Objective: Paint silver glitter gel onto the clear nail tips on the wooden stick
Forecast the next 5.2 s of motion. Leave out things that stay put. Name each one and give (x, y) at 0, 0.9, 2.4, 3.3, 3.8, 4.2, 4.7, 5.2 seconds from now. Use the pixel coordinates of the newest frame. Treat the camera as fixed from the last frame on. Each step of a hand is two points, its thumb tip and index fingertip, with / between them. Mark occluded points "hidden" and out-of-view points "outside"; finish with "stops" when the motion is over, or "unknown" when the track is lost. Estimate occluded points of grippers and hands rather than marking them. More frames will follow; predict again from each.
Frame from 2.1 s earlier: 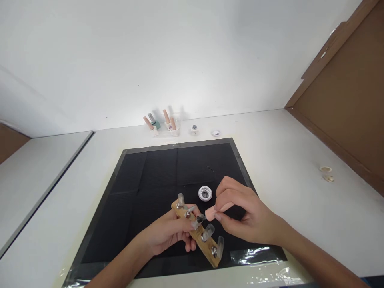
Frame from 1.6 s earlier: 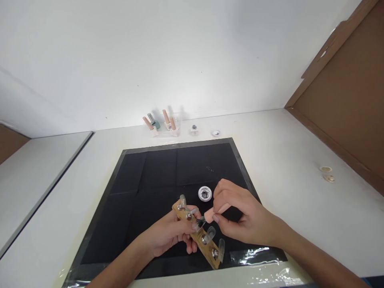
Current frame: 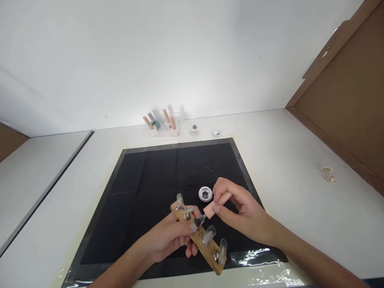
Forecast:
wooden stick with clear nail tips: (197, 235) (196, 234) (191, 227) (191, 227) (191, 227) (193, 228) (197, 231) (196, 232)
pink-handled nail polish brush: (216, 205) (217, 211) (219, 188) (217, 188) (224, 185) (222, 191) (225, 202) (224, 203)
left hand: (200, 224)/(196, 224) (197, 223)/(196, 222) (190, 216)/(191, 218) (191, 216)/(190, 217) (192, 216)/(190, 218) (193, 217)/(193, 216) (198, 222)/(197, 221) (194, 223)/(196, 221)
right hand: (213, 205)/(218, 208) (217, 213)/(218, 219) (217, 190)/(218, 194) (213, 185)/(216, 191) (221, 181)/(223, 186) (223, 195)/(222, 190) (221, 203)/(218, 196) (223, 206)/(226, 210)

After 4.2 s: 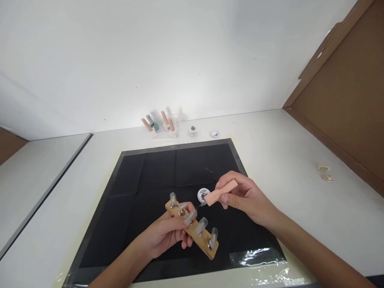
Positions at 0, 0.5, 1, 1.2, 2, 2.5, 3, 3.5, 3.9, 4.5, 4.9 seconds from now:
wooden stick with clear nail tips: (192, 230) (195, 233) (194, 234) (194, 234) (194, 237) (196, 243) (197, 243) (196, 240) (194, 237) stops
pink-handled nail polish brush: (220, 193) (222, 203) (222, 205) (221, 208) (224, 205) (222, 210) (223, 207) (218, 212) (218, 207) (218, 222) (217, 211)
left hand: (192, 219)/(191, 217) (197, 223)/(195, 223) (193, 225)/(195, 223) (192, 224)/(194, 222) (193, 227)/(193, 225) (200, 238)/(196, 235) (207, 245)/(199, 241) (202, 251)/(196, 235) (198, 249)/(195, 235) (197, 246)/(196, 235) (196, 244)/(195, 234)
right hand: (221, 197)/(219, 191) (219, 204)/(216, 198) (221, 207)/(223, 211) (218, 211)/(221, 211) (223, 207)/(226, 209) (221, 209)/(227, 212) (219, 205)/(225, 209) (216, 210)/(220, 214) (216, 208)/(220, 211) (216, 217)/(218, 221) (215, 210)/(219, 215)

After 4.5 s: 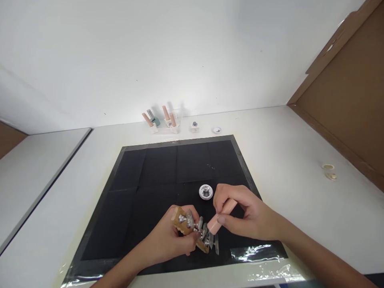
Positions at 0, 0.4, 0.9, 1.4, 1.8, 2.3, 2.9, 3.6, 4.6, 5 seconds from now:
wooden stick with clear nail tips: (195, 232) (195, 231) (192, 227) (192, 227) (192, 227) (194, 227) (196, 225) stops
pink-handled nail polish brush: (221, 218) (220, 207) (220, 217) (218, 199) (221, 198) (223, 203) (227, 197) (227, 203) (225, 212) (223, 207)
left hand: (198, 241)/(197, 230) (198, 239)/(197, 229) (197, 232)/(195, 226) (195, 233)/(194, 229) (196, 232)/(195, 227) (202, 235)/(196, 228) (202, 226)/(198, 227) (205, 224)/(198, 222) (203, 217)/(196, 220) (203, 218)/(196, 220)
right hand: (218, 213)/(221, 217) (218, 205)/(222, 211) (216, 212)/(221, 216) (214, 199)/(220, 203) (216, 197)/(223, 202) (221, 200)/(226, 204) (224, 198)/(229, 203) (223, 203)/(228, 206) (221, 209)/(227, 215) (221, 205)/(228, 211)

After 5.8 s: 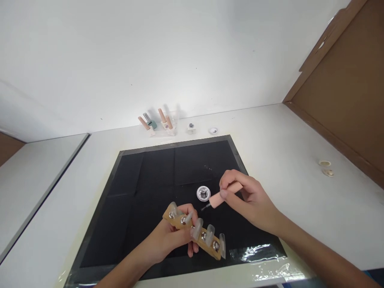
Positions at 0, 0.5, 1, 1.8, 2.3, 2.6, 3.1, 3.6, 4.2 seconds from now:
wooden stick with clear nail tips: (194, 233) (196, 232) (195, 233) (194, 232) (191, 224) (190, 216) (189, 215) (182, 210) (162, 133)
pink-handled nail polish brush: (224, 194) (222, 218) (223, 200) (221, 221) (220, 195) (219, 192) (216, 195) (224, 182) hidden
left hand: (200, 229)/(194, 228) (203, 230)/(197, 230) (205, 243)/(198, 235) (197, 238)/(195, 235) (196, 231)/(192, 225) (204, 221)/(192, 215) (202, 216)/(192, 212) (191, 208)/(183, 206) (183, 132)/(172, 132)
right hand: (219, 192)/(224, 198) (218, 212)/(223, 215) (218, 200)/(224, 207) (216, 215)/(222, 222) (215, 193)/(220, 199) (213, 191)/(218, 196) (212, 190)/(217, 194) (221, 173)/(224, 181) unknown

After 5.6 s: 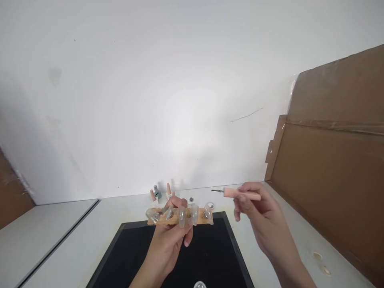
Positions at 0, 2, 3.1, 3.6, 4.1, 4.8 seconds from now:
wooden stick with clear nail tips: (181, 217) hidden (173, 218) (175, 221) stops
pink-handled nail polish brush: (239, 194) (245, 187) (232, 200) (227, 201) (230, 199) (236, 195)
right hand: (240, 193)/(239, 195) (243, 190)/(235, 188) (232, 198)/(228, 201) (225, 200)/(223, 203) (230, 196)/(226, 196) (240, 189)/(233, 187)

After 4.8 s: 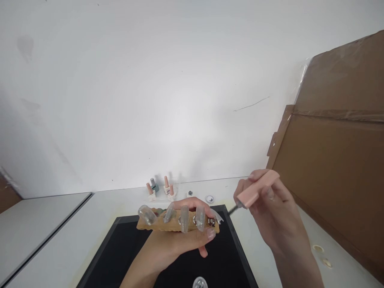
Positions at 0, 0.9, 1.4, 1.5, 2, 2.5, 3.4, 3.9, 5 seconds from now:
wooden stick with clear nail tips: (179, 222) (178, 222) (178, 222) (178, 222) (179, 219) (181, 220) (178, 220) (173, 220) (164, 213)
pink-handled nail polish brush: (255, 190) (229, 189) (232, 192) (233, 193) (230, 205) (232, 204) (271, 205) (258, 218) (260, 203)
left hand: (220, 229)/(217, 224) (215, 229)/(214, 222) (217, 232)/(214, 223) (217, 232)/(214, 224) (214, 236)/(210, 228) (215, 236)/(211, 226) (206, 215)/(207, 208) (205, 221)/(207, 210) (191, 206)/(193, 197)
right hand: (261, 184)/(250, 182) (217, 218)/(221, 205) (221, 230)/(221, 212) (222, 232)/(221, 216) (222, 231)/(222, 229) (220, 239)/(222, 231) (279, 204)/(264, 213) (258, 227)/(247, 219) (257, 209)/(250, 199)

